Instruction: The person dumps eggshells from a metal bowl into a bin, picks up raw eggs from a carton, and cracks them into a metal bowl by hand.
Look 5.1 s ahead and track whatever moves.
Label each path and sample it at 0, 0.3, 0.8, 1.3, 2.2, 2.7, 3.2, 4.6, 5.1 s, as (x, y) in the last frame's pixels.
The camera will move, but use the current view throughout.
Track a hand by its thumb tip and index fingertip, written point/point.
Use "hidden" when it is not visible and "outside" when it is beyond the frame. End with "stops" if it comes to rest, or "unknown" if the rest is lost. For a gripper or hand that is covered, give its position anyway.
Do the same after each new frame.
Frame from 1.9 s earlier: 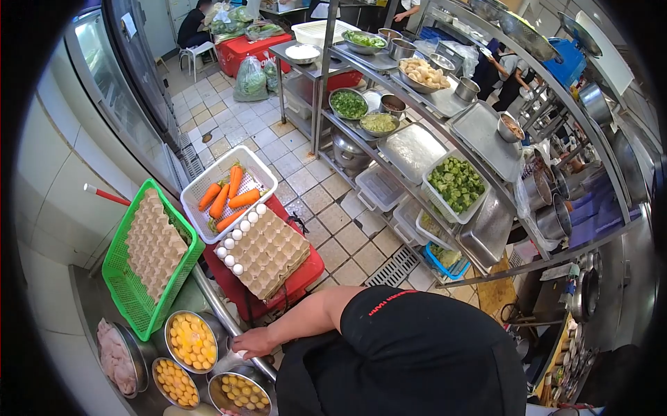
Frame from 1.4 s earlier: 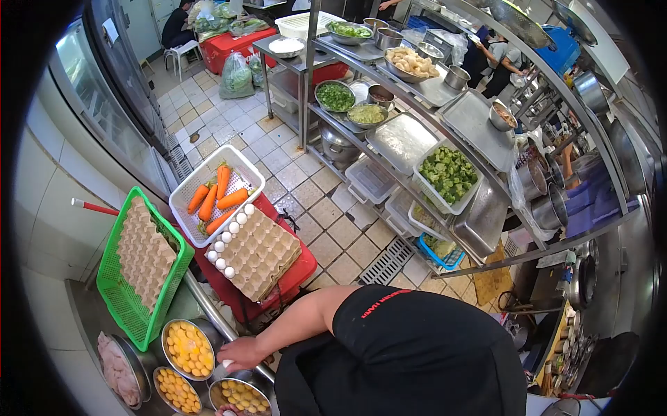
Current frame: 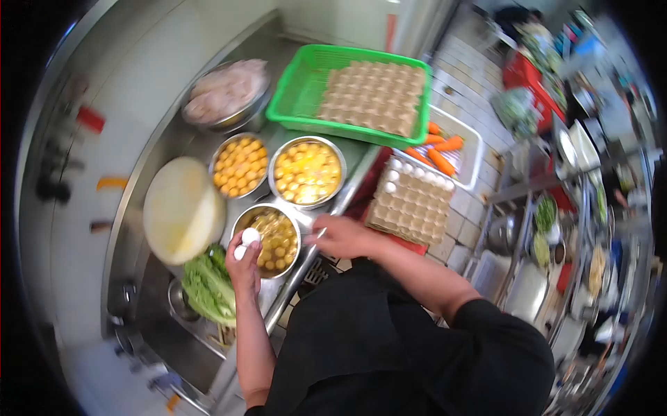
white eggshell: (241, 252) (243, 306) (270, 395) hidden hidden hidden hidden hidden hidden
white egg: (251, 237) (236, 294) (260, 392) hidden hidden hidden hidden hidden hidden
white egg: (390, 187) hidden hidden hidden (313, 227) (272, 236) (257, 240) (247, 261) (235, 279)
white egg: (393, 176) hidden hidden hidden hidden (311, 248) hidden (264, 242) (246, 262)
left hand: (256, 244)/(243, 232) (237, 300)/(230, 293) (260, 397)/(259, 393) outside (161, 310)/(149, 304) (278, 245)/(268, 219) (267, 250)/(258, 227) (262, 253)/(257, 238) (254, 269)/(241, 256)
right hand: (310, 242)/(312, 236) (383, 184)/(400, 163) (375, 181)/(370, 166) (389, 174)/(402, 169) (323, 236)/(321, 221) (283, 231)/(279, 226) (268, 238)/(263, 224) (267, 242)/(263, 241) (284, 256)/(283, 249)

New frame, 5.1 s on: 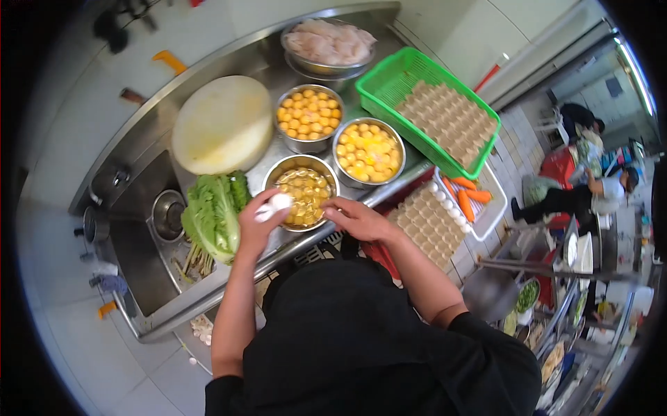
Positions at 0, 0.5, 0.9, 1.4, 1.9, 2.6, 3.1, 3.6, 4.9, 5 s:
white egg: (265, 212) (188, 351) hidden hidden hidden hidden hidden hidden hidden hidden
white egg: (280, 202) (186, 334) hidden hidden hidden hidden hidden hidden hidden hidden
white egg: (434, 187) (434, 187) (437, 185) (440, 182) (415, 216) (361, 204) (329, 198) (318, 198) (276, 196) (280, 198)
white egg: (441, 197) hidden hidden hidden (419, 230) (369, 216) (340, 217) hidden (368, 198) (364, 203)
left hand: (289, 212)/(280, 193) (179, 344)/(180, 344) (192, 351)/(177, 356) (200, 357)/(182, 359) (176, 323)/(165, 323) (286, 197)/(269, 170) (323, 207)/(325, 186) (313, 207)/(315, 189) (269, 194)/(277, 185) (271, 191)/(280, 186)
right hand: (326, 213)/(322, 208) (435, 197)/(443, 186) (432, 189)/(436, 179) (435, 185)/(440, 179) (413, 217)/(405, 218) (360, 215)/(358, 196) (331, 198)/(319, 193) (317, 203)/(310, 188) (361, 206)/(365, 190) (358, 213)/(363, 192)

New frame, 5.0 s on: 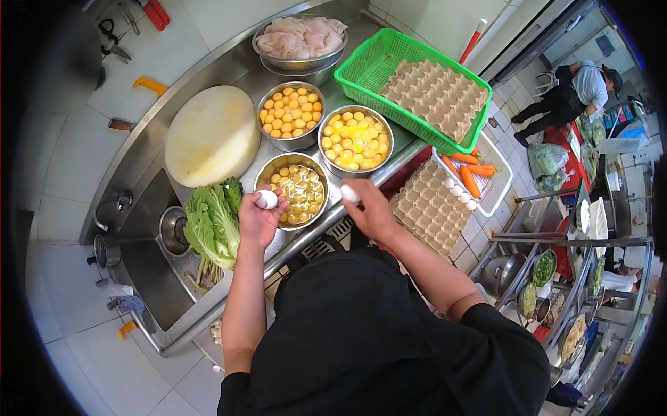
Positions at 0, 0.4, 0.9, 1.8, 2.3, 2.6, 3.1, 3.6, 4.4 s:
white egg: (267, 200) (292, 198) (280, 202) (193, 365) hidden hidden hidden hidden hidden
white egg: (349, 193) (336, 191) (291, 195) (192, 359) hidden hidden hidden hidden hidden
white egg: (449, 183) (449, 183) (449, 183) (449, 183) (449, 183) (449, 183) (453, 182) (446, 185) (322, 189)
white egg: (457, 190) (457, 190) (457, 190) hidden hidden hidden hidden hidden (334, 208)
left hand: (259, 194)/(268, 187) (307, 197)/(305, 189) (290, 205)/(289, 183) (193, 359)/(189, 361) (208, 353)/(215, 352) (191, 353)/(189, 361) (190, 341)/(187, 346) (164, 326)/(161, 326) (325, 204)/(322, 177)
right hand: (347, 203)/(350, 182) (333, 193)/(333, 188) (298, 186)/(295, 178) (389, 163)/(384, 162) (453, 186)/(462, 175) (456, 193)/(456, 180) (453, 180)/(456, 181) (444, 188)/(452, 179) (324, 188)/(316, 182)

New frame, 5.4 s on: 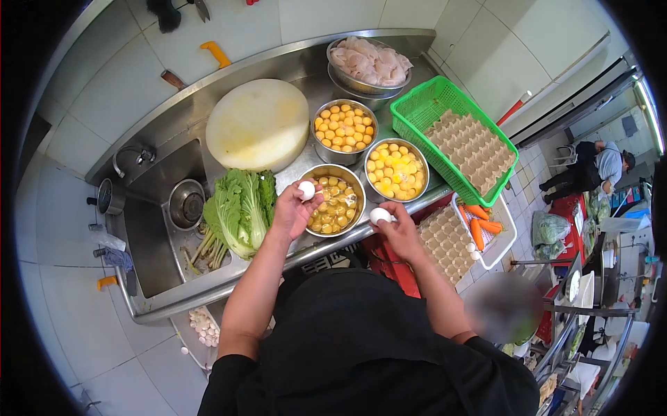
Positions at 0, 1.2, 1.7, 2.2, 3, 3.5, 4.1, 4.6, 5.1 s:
white egg: (305, 190) (326, 205) (220, 291) hidden hidden hidden hidden hidden hidden
white egg: (379, 216) (338, 196) (230, 285) hidden hidden hidden hidden hidden hidden
white egg: (471, 248) (471, 248) (471, 248) (471, 248) (443, 241) (418, 236) (373, 208) (346, 201) (331, 186)
white egg: (475, 256) (475, 256) (475, 256) hidden hidden hidden (382, 228) (380, 219) (378, 211)
left hand: (302, 190)/(310, 180) (339, 209)/(340, 188) (226, 298)/(224, 275) (187, 334)/(168, 329) (188, 320)/(176, 315) (184, 271)/(168, 262) (365, 215)/(364, 192) (343, 211)/(350, 191) (327, 188)/(328, 179)
right hand: (378, 221)/(380, 208) (345, 202)/(346, 187) (427, 236)/(425, 233) (467, 243)/(482, 246) (467, 244)/(476, 249) (419, 241)/(420, 233) (378, 205)/(369, 204) (352, 202)/(349, 188) (379, 206)/(370, 194)

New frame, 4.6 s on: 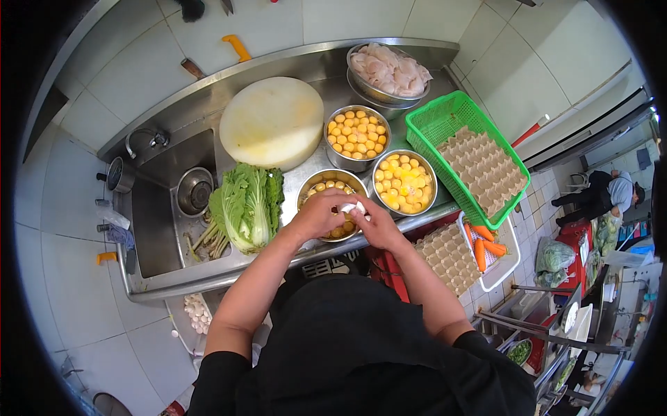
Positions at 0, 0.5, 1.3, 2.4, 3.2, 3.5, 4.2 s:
cardboard egg tray: (449, 259) (449, 259) (449, 259) (449, 259) (440, 265) (442, 264) (519, 266)
white egg: (349, 208) (336, 192) (346, 209) (241, 239) hidden hidden hidden
white egg: (382, 230) (380, 221) (361, 207) (243, 232) hidden hidden hidden
left hand: (345, 218)/(354, 199) (331, 193)/(334, 185) (359, 218)/(362, 198) (256, 244)/(254, 221) (209, 327)/(202, 322) (195, 311)/(192, 312) (212, 303)/(212, 305)
right hand: (354, 210)/(354, 195) (382, 217)/(374, 204) (373, 203)/(358, 202) (380, 227)/(376, 220) (439, 301)/(443, 313) (445, 300)/(443, 307) (495, 308)/(494, 311)

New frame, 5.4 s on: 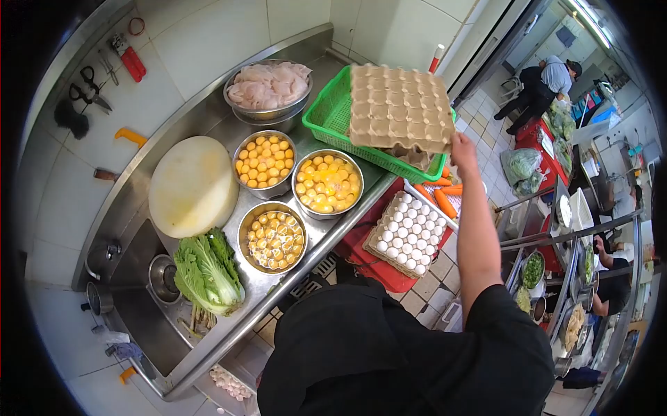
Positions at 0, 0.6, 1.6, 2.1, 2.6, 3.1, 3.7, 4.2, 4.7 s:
cardboard egg tray: (400, 108) (399, 120) stops
white egg: (420, 269) (420, 269) (420, 269) (422, 269) (422, 261) (430, 259) (329, 235) (287, 238) (280, 235)
left hand: (249, 368)/(249, 366) (271, 380)/(273, 374) (215, 404)/(222, 399) (213, 406)/(220, 401) (237, 352)/(245, 348) (256, 333)/(263, 329) (267, 258)/(260, 236) (282, 248)/(287, 227) (277, 247)/(278, 227)
right hand: (451, 135)/(448, 137) (444, 89)/(444, 92) (422, 264)/(432, 265) (421, 267)/(429, 265) (421, 254)/(429, 264) (432, 256)/(429, 258) (330, 244)/(327, 228) (291, 240)/(284, 229) (290, 241)/(282, 222)

